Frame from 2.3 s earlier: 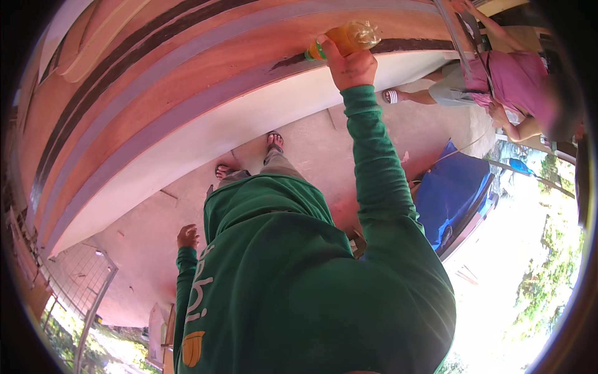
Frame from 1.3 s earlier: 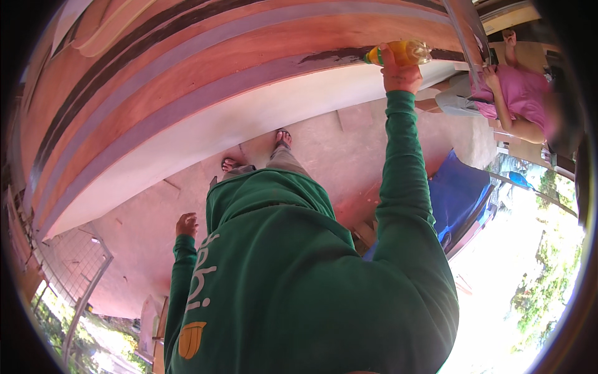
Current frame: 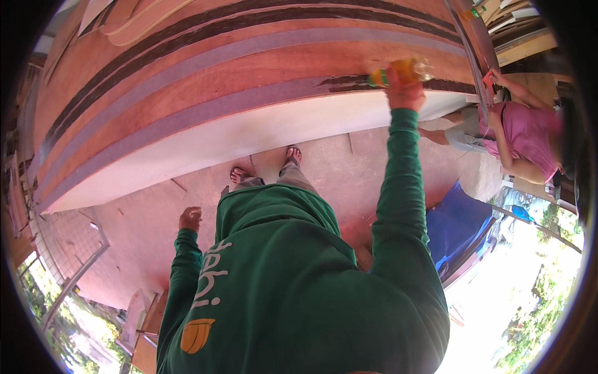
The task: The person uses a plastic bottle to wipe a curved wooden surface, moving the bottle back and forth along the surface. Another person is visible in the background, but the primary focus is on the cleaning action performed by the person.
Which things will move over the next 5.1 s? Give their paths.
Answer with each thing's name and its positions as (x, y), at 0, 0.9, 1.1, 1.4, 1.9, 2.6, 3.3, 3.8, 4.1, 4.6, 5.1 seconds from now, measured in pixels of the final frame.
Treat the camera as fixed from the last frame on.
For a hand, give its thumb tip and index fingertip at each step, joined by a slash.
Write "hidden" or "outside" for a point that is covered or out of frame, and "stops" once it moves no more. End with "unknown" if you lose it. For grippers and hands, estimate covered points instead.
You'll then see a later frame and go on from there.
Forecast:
plastic bottle of amber liquid: (400, 73) (404, 76) (353, 78) (387, 74) (344, 72) (361, 72) (348, 69) (353, 83) (318, 81) (352, 74) (363, 84)
left hand: (199, 213)/(200, 211) (195, 212)/(197, 209) (195, 219)/(196, 216) (192, 221)/(193, 218) (190, 228)/(191, 226) (189, 220)/(188, 215) (188, 225)/(189, 221) (188, 226)/(189, 222) (191, 224)/(192, 221) (200, 224)/(203, 219) (198, 223)/(199, 220)
right hand: (383, 69)/(391, 73) (383, 69)/(393, 77) (336, 74)/(350, 78) (364, 67)/(374, 76) (325, 71)/(342, 74) (339, 69)/(348, 72) (327, 66)/(342, 68) (329, 77)/(343, 81) (304, 81)/(323, 72) (340, 70)/(353, 71) (345, 79)/(358, 67)

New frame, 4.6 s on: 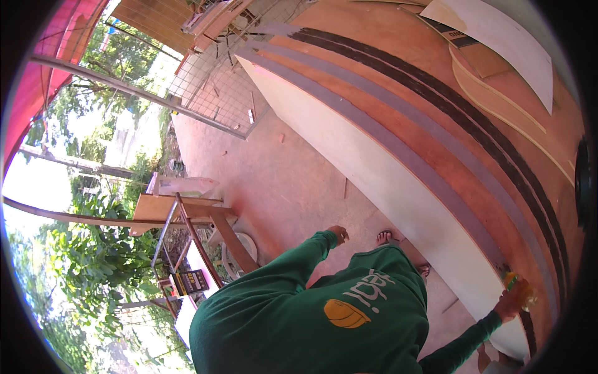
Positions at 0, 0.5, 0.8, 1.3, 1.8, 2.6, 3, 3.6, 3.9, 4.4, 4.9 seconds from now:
plastic bottle of amber liquid: (520, 289) (517, 301) (520, 291) (517, 288) (515, 283) (522, 303) (523, 305) (514, 273) (523, 298) stops
left hand: (342, 238)/(347, 239) (342, 236)/(345, 236) (338, 234)/(341, 234) (333, 231)/(337, 230) (336, 231)/(340, 229) (331, 233)/(334, 232) (335, 231)/(338, 230) (328, 232)/(331, 231) (332, 228)/(335, 226) (370, 230)/(370, 228) (353, 249)/(355, 246)
right hand: (520, 282)/(520, 286) (516, 289)/(525, 288) (518, 278)/(516, 286) (513, 276)/(514, 280) (511, 274)/(516, 278) (520, 288)/(519, 295) (523, 290)/(522, 295) (511, 261)/(515, 267) (520, 286)/(519, 294) (521, 289)/(521, 292) (516, 283)/(519, 285)

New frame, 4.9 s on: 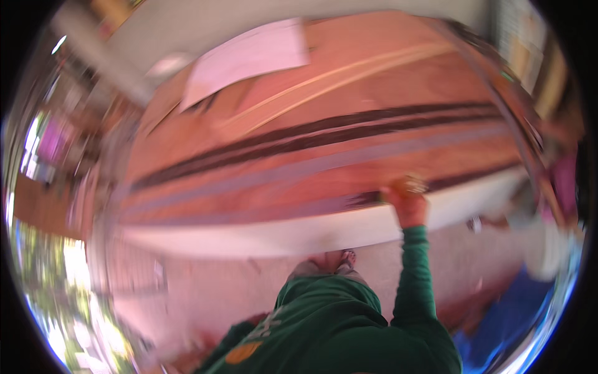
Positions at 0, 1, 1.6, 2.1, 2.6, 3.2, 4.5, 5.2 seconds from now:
plastic bottle of amber liquid: (405, 189) (430, 179) (407, 185) (410, 188) (400, 190) (420, 180) (381, 187) (364, 193)
left hand: (278, 300)/(279, 297) (236, 326)/(238, 324) (241, 321)/(244, 318) (245, 304)/(247, 300) (234, 310)/(235, 306) (237, 309)/(238, 305) (238, 306)/(240, 303) (241, 306)/(242, 302)
right hand: (384, 190)/(394, 186) (413, 172)/(421, 175) (390, 182)/(403, 188) (389, 188)/(406, 189) (385, 189)/(400, 194) (402, 178)/(417, 179) (362, 186)/(381, 188) (347, 190)/(365, 189)

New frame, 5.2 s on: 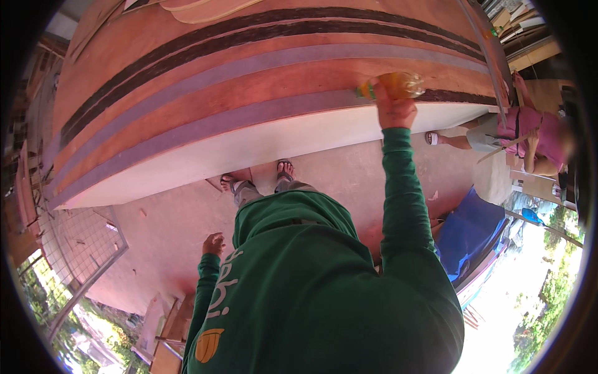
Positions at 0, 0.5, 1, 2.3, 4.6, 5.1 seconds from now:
plastic bottle of amber liquid: (392, 88) (384, 86) (385, 82) (404, 88) (375, 88) (400, 91)
left hand: (223, 238)/(221, 233) (221, 243)/(221, 238) (218, 235)/(219, 231) (210, 233)/(211, 230) (215, 241)/(216, 238) (211, 232)/(212, 228)
right hand: (377, 82)/(388, 84) (371, 82)/(385, 85) (370, 80)/(383, 86) (386, 78)/(399, 89) (357, 87)/(374, 94) (380, 87)/(395, 90)

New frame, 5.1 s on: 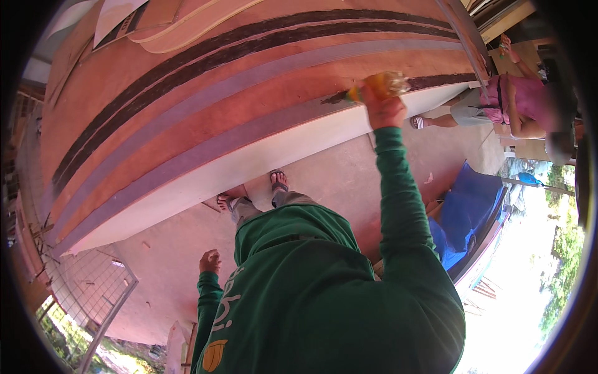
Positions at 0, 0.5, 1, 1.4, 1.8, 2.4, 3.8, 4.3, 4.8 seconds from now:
plastic bottle of amber liquid: (378, 88) (388, 92) (367, 93) (374, 88) (378, 87) (387, 91) (379, 89) (356, 88) (368, 83)
left hand: (217, 254)/(217, 250) (224, 255)/(223, 252) (244, 263)/(240, 247) (233, 252)/(229, 249) (231, 254)/(229, 250) (228, 250)/(226, 249) (231, 257)/(230, 249) (225, 255)/(224, 248) (220, 260)/(217, 249)
right hand: (358, 88)/(373, 88) (365, 89)/(377, 89) (347, 92)/(360, 93) (351, 89)/(366, 93) (356, 88)/(370, 96) (369, 89)/(387, 92) (353, 87)/(371, 92) (337, 86)/(353, 89) (340, 81)/(361, 92)

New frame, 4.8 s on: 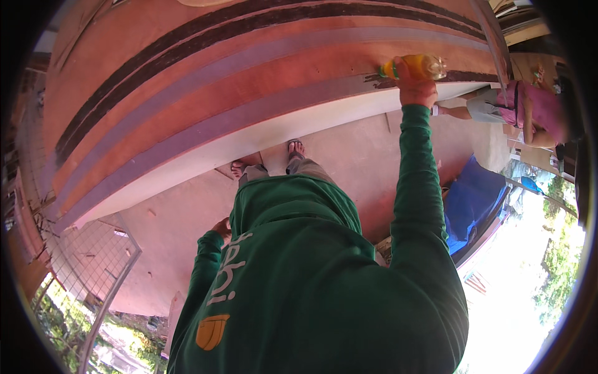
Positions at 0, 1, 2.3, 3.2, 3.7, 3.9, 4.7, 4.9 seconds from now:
plastic bottle of amber liquid: (414, 68) (377, 77) (388, 73) (379, 71) (410, 76) (382, 81) (400, 76) (411, 77)
left hand: (239, 229)/(235, 219) (226, 224)/(225, 212) (224, 226)/(226, 218) (221, 225)/(222, 217) (220, 226)/(219, 217) (225, 227)/(224, 219) (230, 229)/(227, 222) (231, 230)/(230, 223)
right hand: (390, 62)/(405, 74) (360, 72)/(383, 73) (367, 69)/(379, 74) (357, 68)/(373, 71) (379, 74)/(396, 75) (369, 76)/(387, 75) (378, 73)/(394, 75) (392, 69)/(403, 75)

